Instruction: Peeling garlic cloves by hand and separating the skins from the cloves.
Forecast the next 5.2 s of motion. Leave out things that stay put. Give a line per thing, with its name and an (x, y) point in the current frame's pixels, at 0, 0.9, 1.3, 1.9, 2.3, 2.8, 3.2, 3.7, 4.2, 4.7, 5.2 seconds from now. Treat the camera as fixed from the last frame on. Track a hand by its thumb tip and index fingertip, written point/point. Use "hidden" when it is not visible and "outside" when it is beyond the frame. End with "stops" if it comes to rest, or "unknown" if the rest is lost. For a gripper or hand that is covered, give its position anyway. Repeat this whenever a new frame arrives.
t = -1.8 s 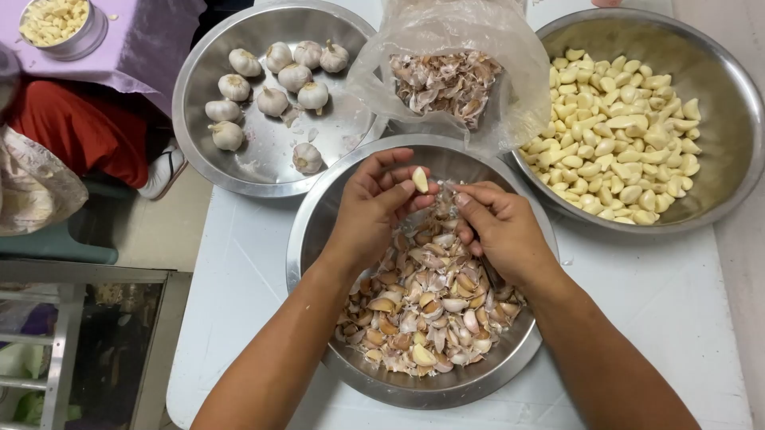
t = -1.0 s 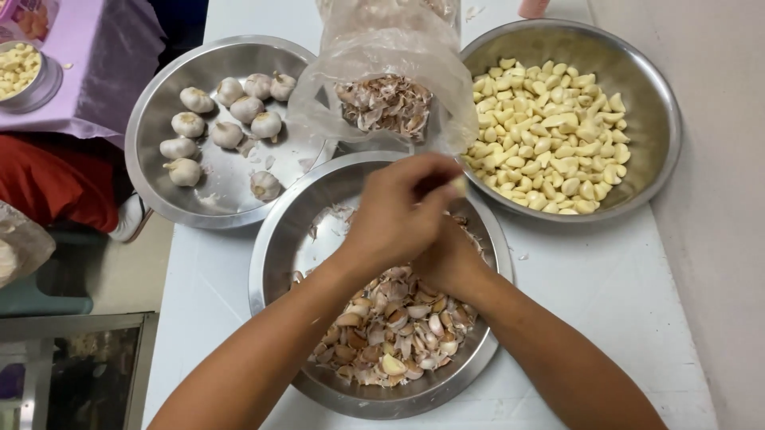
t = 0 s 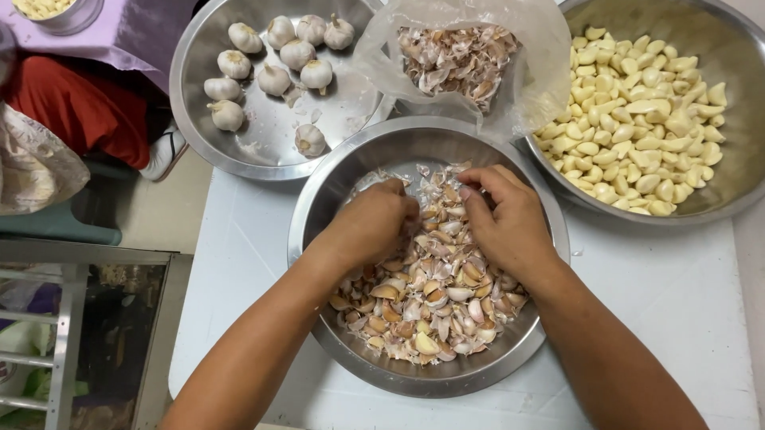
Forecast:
small garlic clove: hidden (436, 182) (442, 184) (447, 191) (448, 195) (430, 188) (434, 184) (441, 201) (425, 180) stops
left hand: (398, 232)/(414, 225) (429, 186)/(441, 168) (442, 189)/(449, 172) (444, 192)/(443, 176) (444, 193)/(446, 178) (435, 199)/(424, 165) (438, 197)/(424, 168) (444, 209)/(439, 179) (431, 190)/(425, 161) (438, 193)/(431, 175) (434, 190)/(429, 172)
right hand: (466, 190)/(457, 177) (454, 195)/(445, 168) (460, 197)/(452, 176) (461, 198)/(452, 183) (458, 200)/(449, 186) (469, 192)/(461, 179) (452, 206)/(444, 184) (471, 185)/(461, 173) (465, 189)/(473, 172) (460, 195)/(450, 173) (459, 193)/(455, 170)

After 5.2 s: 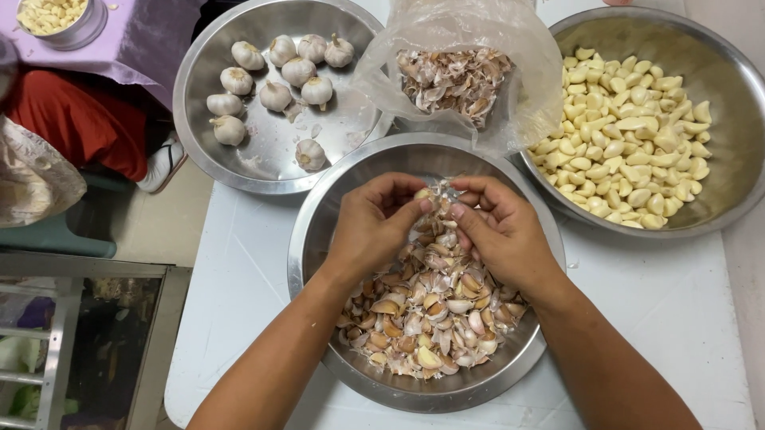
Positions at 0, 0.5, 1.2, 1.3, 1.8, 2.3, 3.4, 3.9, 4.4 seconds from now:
small garlic clove: (423, 196) (434, 203) (437, 206) (438, 208) (436, 209) (422, 198) (426, 204) (425, 201) (437, 208)
left hand: (432, 204)/(427, 186) (437, 207)/(434, 186) (440, 212)/(437, 192) (444, 217)/(440, 196) (440, 216)/(439, 192) (429, 206)/(425, 183) (441, 220)/(432, 190) (434, 214)/(429, 190) (441, 226)/(430, 170)
right hand: (456, 207)/(452, 184) (450, 221)/(441, 193) (448, 215)/(440, 192) (452, 214)/(443, 196) (462, 206)/(452, 194) (456, 210)/(452, 192) (466, 204)/(459, 188) (457, 209)/(454, 176) (457, 205)/(449, 187)

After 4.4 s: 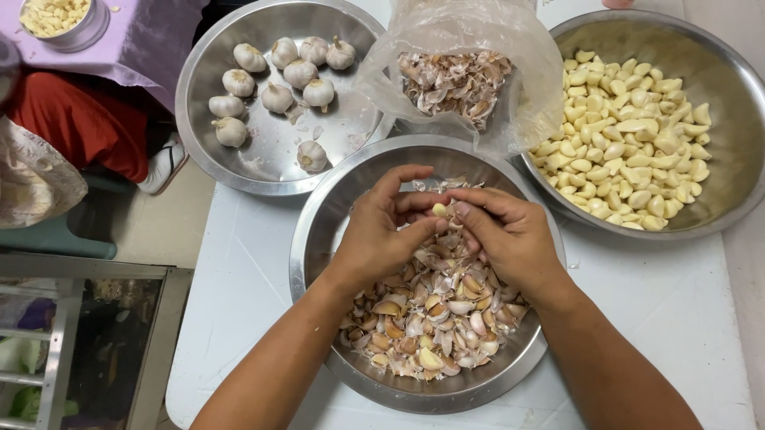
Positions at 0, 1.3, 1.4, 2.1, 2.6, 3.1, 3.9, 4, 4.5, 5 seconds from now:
curved garlic clove: hidden hidden hidden hidden hidden hidden (461, 189) (460, 187) (444, 195) (444, 196)
left hand: (444, 228)/(432, 172) (447, 180)/(446, 182) (409, 201)/(411, 203) (402, 192)/(415, 187) (432, 216)/(437, 215) (454, 236)/(460, 228) (459, 191)/(466, 183) (460, 189)/(469, 176) (440, 196)/(445, 193) (441, 195)/(445, 192)
right hand: (460, 207)/(451, 189) (462, 214)/(450, 200) (462, 207)/(452, 193) (481, 190)/(473, 175) (486, 184)/(478, 169) (492, 182)/(482, 167) (472, 199)/(465, 171) (472, 201)/(467, 173) (459, 211)/(452, 183) (456, 210)/(449, 184)

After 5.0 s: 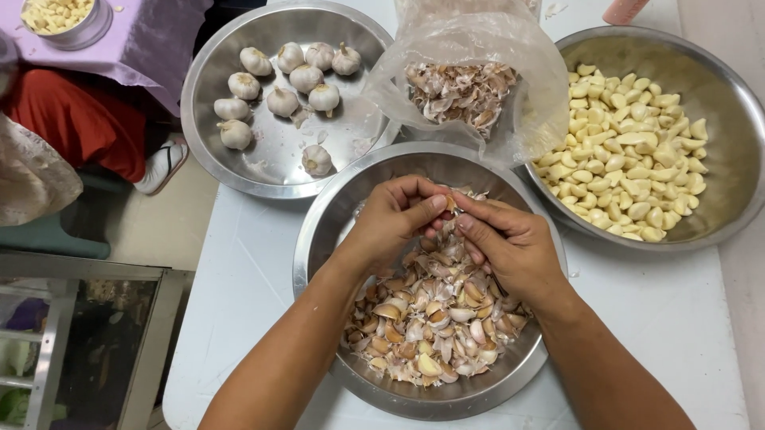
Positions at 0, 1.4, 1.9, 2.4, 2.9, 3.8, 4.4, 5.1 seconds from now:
left hand: (445, 202)/(449, 199) (438, 213)/(438, 196) (440, 211)/(439, 185) (445, 220)/(442, 181) (439, 220)/(430, 176) (453, 229)/(439, 168) (451, 229)/(434, 172) (448, 213)/(436, 182)
right hand: (461, 218)/(453, 192) (464, 223)/(458, 201) (458, 226)/(450, 202) (463, 225)/(456, 210) (480, 209)/(477, 183) (468, 219)/(461, 202) (459, 227)/(455, 203) (460, 230)/(455, 192)

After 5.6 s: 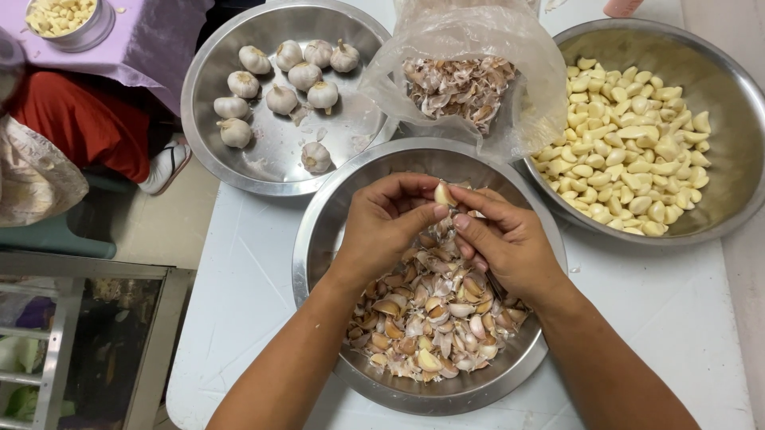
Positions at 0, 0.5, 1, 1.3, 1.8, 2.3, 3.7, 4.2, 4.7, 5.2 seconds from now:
curved garlic clove: (443, 195) (449, 203) (448, 218) (436, 198) (435, 194) (445, 202) (440, 198) (428, 193) (436, 205) (440, 207)
left hand: (448, 209)/(437, 180) (453, 217)/(445, 188) (452, 229)/(452, 202) (435, 204)/(441, 186) (432, 202)/(438, 184) (443, 209)/(450, 186) (444, 203)/(447, 188) (426, 190)/(424, 176) (433, 201)/(441, 188) (445, 213)/(445, 192)
right hand: (457, 218)/(449, 185) (462, 213)/(452, 188) (485, 199)/(471, 187) (470, 213)/(461, 193) (465, 214)/(461, 187) (463, 213)/(454, 193) (475, 206)/(467, 193) (469, 211)/(465, 198) (460, 209)/(453, 199) (457, 211)/(448, 192)

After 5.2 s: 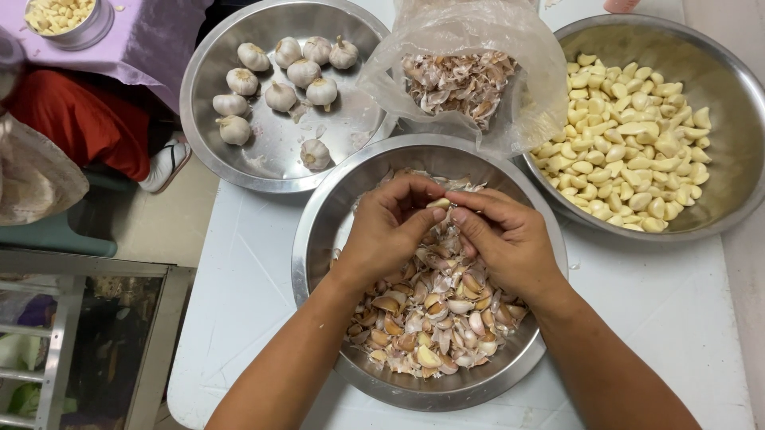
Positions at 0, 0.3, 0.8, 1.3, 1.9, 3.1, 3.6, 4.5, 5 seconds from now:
curved garlic clove: (439, 204) (430, 191) (437, 195) (443, 201) (441, 203) (436, 199) (437, 203) hidden hidden
left hand: (444, 210)/(443, 189) (436, 196)/(435, 176) (431, 194)/(425, 196) (437, 198)/(430, 202) (437, 202)/(433, 199) (435, 203)/(433, 181) (438, 210)/(436, 179) (501, 192)/(520, 170) (522, 179)/(532, 168)
right hand: (456, 208)/(447, 189) (467, 204)/(459, 183) (453, 217)/(447, 187) (455, 217)/(451, 189) (485, 193)/(477, 176) (471, 203)/(467, 178) (473, 199)/(466, 180) (439, 257)/(440, 250) (440, 243)/(442, 238)

